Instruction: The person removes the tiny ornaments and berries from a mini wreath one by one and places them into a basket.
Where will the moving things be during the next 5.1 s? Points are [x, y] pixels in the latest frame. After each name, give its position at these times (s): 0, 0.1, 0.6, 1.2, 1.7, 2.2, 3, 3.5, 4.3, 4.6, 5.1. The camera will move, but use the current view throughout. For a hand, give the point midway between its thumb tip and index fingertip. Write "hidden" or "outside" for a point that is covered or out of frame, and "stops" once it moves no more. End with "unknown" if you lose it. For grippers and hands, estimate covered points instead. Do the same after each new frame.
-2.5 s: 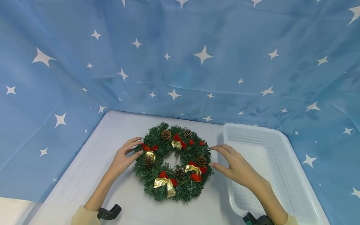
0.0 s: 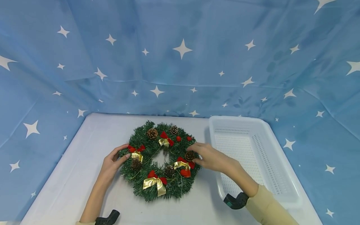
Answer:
small brown pine cone: [190, 156] [190, 156] [190, 155] [190, 156] [189, 156] [191, 154] [194, 151] [195, 150] [199, 147] [201, 146] [205, 144]
right hand: [192, 157] [192, 157] [190, 159] [190, 160] [190, 159] [190, 156] [193, 152] [195, 151] [200, 149] [201, 148] [206, 146]

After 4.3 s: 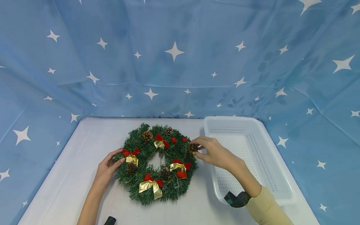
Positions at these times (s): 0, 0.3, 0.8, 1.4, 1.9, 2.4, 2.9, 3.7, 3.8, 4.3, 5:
small brown pine cone: [194, 148] [196, 146] [200, 144] [206, 140] [210, 137] [213, 134] [216, 133] [218, 133] [217, 133] [217, 134] [217, 136]
right hand: [195, 150] [196, 149] [201, 146] [207, 142] [213, 138] [216, 135] [218, 134] [219, 133] [219, 133] [219, 135] [218, 137]

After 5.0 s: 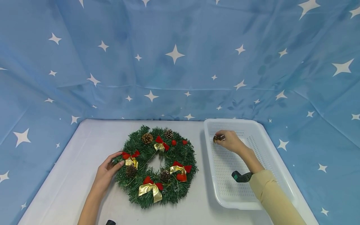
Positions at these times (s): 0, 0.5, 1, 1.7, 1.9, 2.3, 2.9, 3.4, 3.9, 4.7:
right hand: [218, 139] [218, 140] [217, 141] [217, 141] [217, 140] [218, 136] [219, 133] [217, 134] [214, 135] [205, 141]

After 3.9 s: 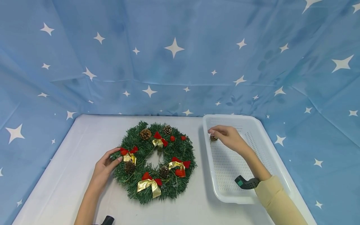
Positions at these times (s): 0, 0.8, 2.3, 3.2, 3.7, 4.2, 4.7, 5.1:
right hand: [213, 132] [205, 138] [180, 156] [169, 166] [167, 169] [166, 171] stops

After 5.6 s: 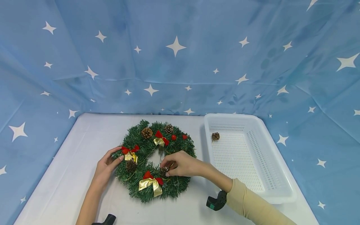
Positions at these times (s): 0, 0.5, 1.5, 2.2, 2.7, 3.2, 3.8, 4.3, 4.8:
small brown pine cone: [165, 171] [166, 169] [171, 162] [177, 157] [188, 151] [198, 145] [207, 141] [214, 139] [221, 135]
right hand: [166, 173] [167, 170] [173, 162] [180, 156] [191, 150] [202, 143] [213, 140] [219, 138] [227, 133]

